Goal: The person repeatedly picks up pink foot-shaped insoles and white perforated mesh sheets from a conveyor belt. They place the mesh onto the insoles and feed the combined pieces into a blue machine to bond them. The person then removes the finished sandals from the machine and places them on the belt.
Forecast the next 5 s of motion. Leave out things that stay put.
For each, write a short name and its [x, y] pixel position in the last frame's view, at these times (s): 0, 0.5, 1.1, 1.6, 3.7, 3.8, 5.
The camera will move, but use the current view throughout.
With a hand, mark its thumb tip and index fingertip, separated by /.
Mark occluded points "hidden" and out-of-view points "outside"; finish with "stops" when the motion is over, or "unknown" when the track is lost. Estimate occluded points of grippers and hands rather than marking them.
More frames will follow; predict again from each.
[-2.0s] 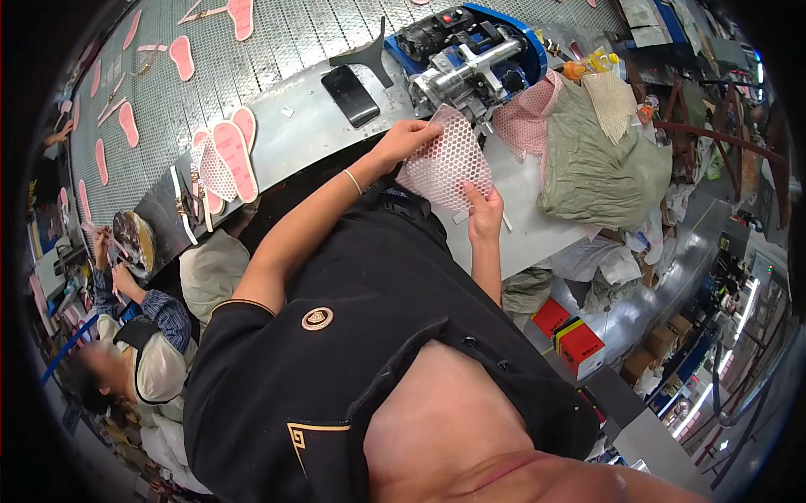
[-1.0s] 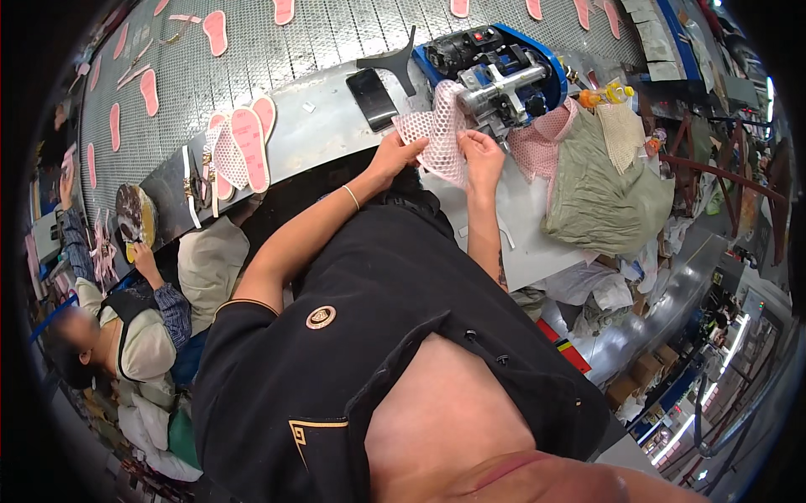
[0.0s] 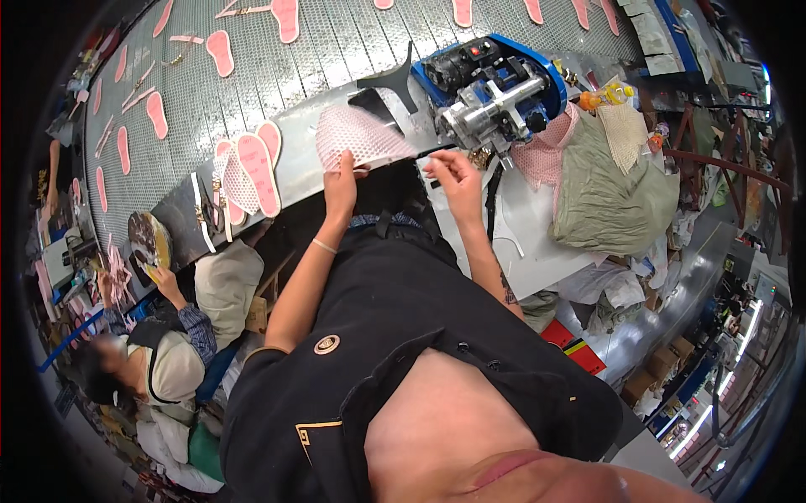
pale pink perforated mesh sheet: [358, 137] [327, 103] [272, 50] outside outside stops
pale pink perforated mesh sheet: hidden hidden hidden hidden [528, 189] [528, 190] [452, 191]
pink foot-shaped insole: [384, 3] [384, 3] [384, 3] outside [401, 2] stops
left hand: [347, 151]/[359, 156] [359, 151]/[356, 123] [267, 89]/[268, 73] outside [364, 199]/[366, 190] [367, 195]/[368, 186] [451, 157]/[448, 171]
right hand: [435, 163]/[431, 156] [387, 116]/[360, 105] [365, 18]/[380, 16] [392, 15]/outside [529, 207]/[524, 206] [526, 211]/[520, 211] [470, 199]/[467, 199]

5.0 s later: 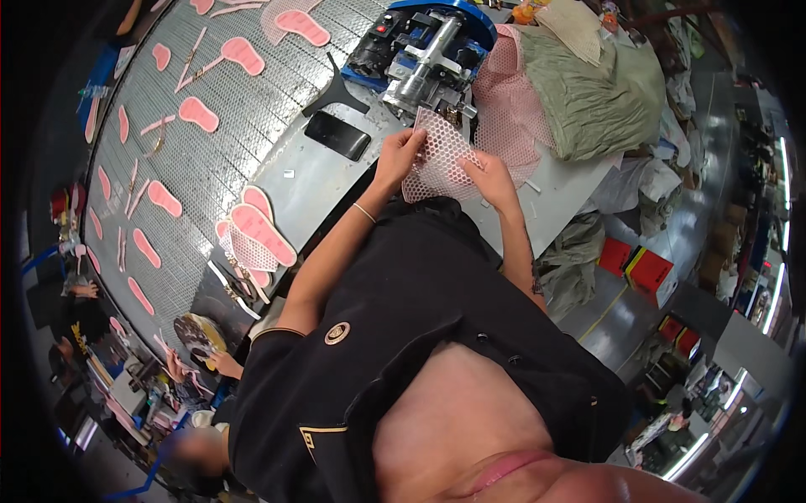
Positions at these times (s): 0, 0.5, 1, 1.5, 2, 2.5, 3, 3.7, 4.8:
pale pink perforated mesh sheet: [441, 161] [411, 142] [384, 137] [350, 150] [291, 167] [251, 156] [224, 118] [258, 53] [262, 48]
pink foot-shaped insole: [243, 55] [243, 55] [243, 55] [243, 55] [243, 55] [243, 55] [248, 29] [271, 9] [273, 56]
left hand: [423, 131]/[428, 145] [388, 111]/[395, 123] [396, 156]/[398, 158] [362, 157]/[376, 156] [298, 182]/[304, 172] [252, 173]/[266, 171] [226, 131]/[225, 121] [267, 65]/[253, 54] [251, 141]/[229, 126]
right hand: [461, 160]/[459, 162] [433, 131]/[428, 137] [416, 122]/[420, 129] [398, 145]/[400, 156] [362, 162]/[365, 167] [301, 90]/[305, 82] [268, 45]/[266, 23] [280, 24]/[293, 1] [261, 106]/[258, 86]

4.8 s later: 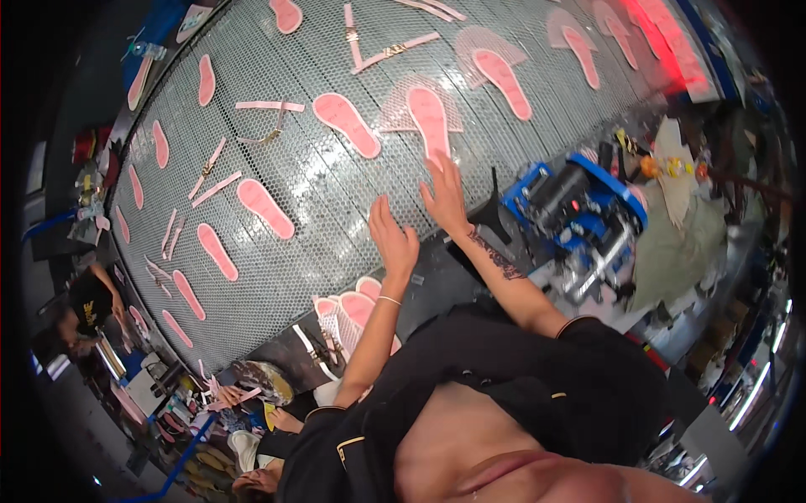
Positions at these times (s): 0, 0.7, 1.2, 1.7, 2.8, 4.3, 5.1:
pale pink perforated mesh sheet: hidden [592, 277] [594, 279] [589, 332] [550, 313] [543, 304] [548, 318]
left hand: [406, 225]/[383, 198] [445, 300]/[436, 273] [507, 315]/[508, 293] [578, 340]/[591, 335] [550, 285]/[548, 285] [537, 276]/[533, 274] [554, 283]/[546, 282]
right hand: [424, 188]/[429, 165] [586, 288]/[593, 282] [604, 279]/[611, 280] [595, 340]/[588, 327] [568, 329]/[563, 318] [564, 311]/[557, 310] [568, 324]/[562, 319]

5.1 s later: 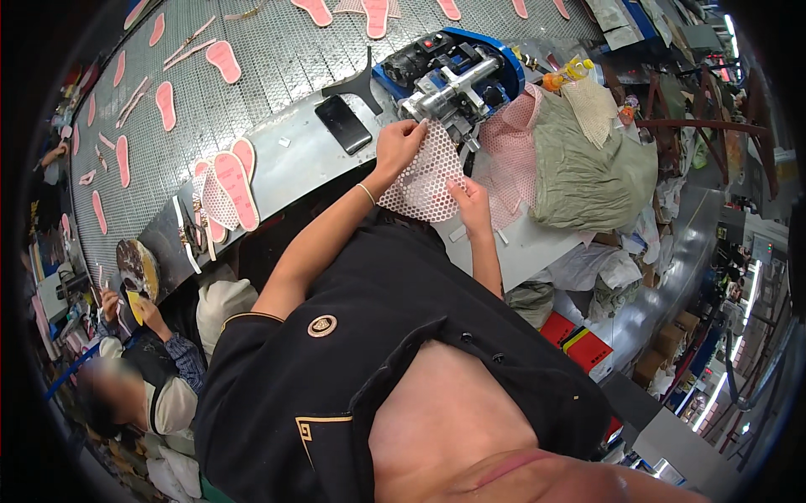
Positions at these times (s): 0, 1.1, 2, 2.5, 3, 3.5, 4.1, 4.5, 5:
pale pink perforated mesh sheet: [424, 176] [420, 182] [424, 168] [408, 159] [430, 183] [421, 162] [394, 139] [348, 117] [287, 148]
left hand: [425, 126]/[420, 136] [420, 137]/[417, 144] [415, 115]/[411, 125] [392, 141]/[392, 146] [424, 141]/[423, 152] [411, 119]/[410, 132] [404, 161]/[411, 178] [361, 131]/[376, 145] [301, 163]/[298, 167]
right hand: [450, 184]/[442, 181] [445, 184]/[438, 182] [448, 163]/[441, 164] [429, 149]/[426, 155] [456, 182]/[447, 183] [447, 159]/[439, 161] [437, 139]/[440, 142] [429, 140]/[426, 143] [355, 142]/[355, 146]

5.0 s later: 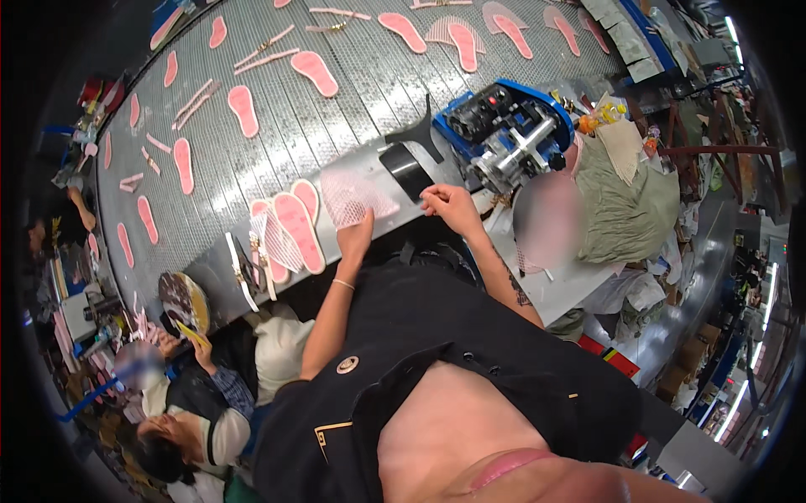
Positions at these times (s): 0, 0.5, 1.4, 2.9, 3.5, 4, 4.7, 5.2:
pale pink perforated mesh sheet: [356, 195] [334, 163] [384, 39] [400, 43] stops
pale pink perforated mesh sheet: hidden hidden hidden [526, 239] [551, 227] [490, 244] [490, 248] [470, 232]
pink foot-shaped insole: [403, 31] [403, 31] [412, 21] [414, 62] stops
left hand: [367, 208]/[362, 211] [328, 174]/[324, 169] [382, 65]/[382, 45] [338, 220]/[323, 193] [464, 242]/[465, 236] [483, 220]/[491, 216] [473, 205]/[480, 205] [469, 186]/[470, 201]
right hand: [427, 195]/[425, 197] [395, 111]/[402, 104] [413, 33]/[433, 17] [528, 256]/[539, 263] [551, 252]/[555, 249] [518, 273]/[532, 244] [522, 254]/[520, 238] [493, 246]/[487, 240]

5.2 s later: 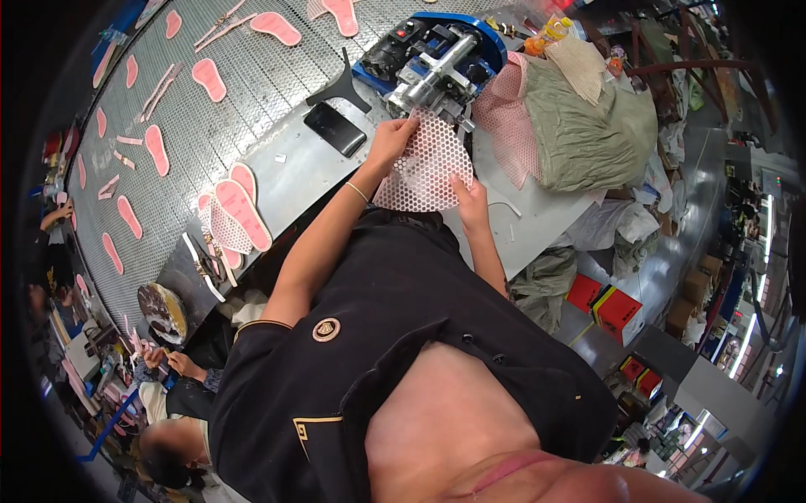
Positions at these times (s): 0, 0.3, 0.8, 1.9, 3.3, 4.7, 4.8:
pale pink perforated mesh sheet: [426, 166] [401, 135] [388, 131] [284, 139] [284, 12] stops
pink foot-shaped insole: [276, 28] [276, 28] [276, 28] [276, 28] [283, 5] [332, 14] [332, 14]
left hand: [415, 118]/[421, 135] [390, 108]/[391, 117] [394, 153]/[407, 171] [280, 153]/[292, 150] [276, 93]/[256, 76] [361, 188]/[361, 172] [374, 189]/[377, 177]
right hand: [452, 176]/[446, 171] [429, 140]/[421, 142] [429, 129]/[432, 137] [344, 138]/[345, 136] [290, 38]/[309, 11] [494, 160]/[498, 158] [502, 160]/[506, 158]

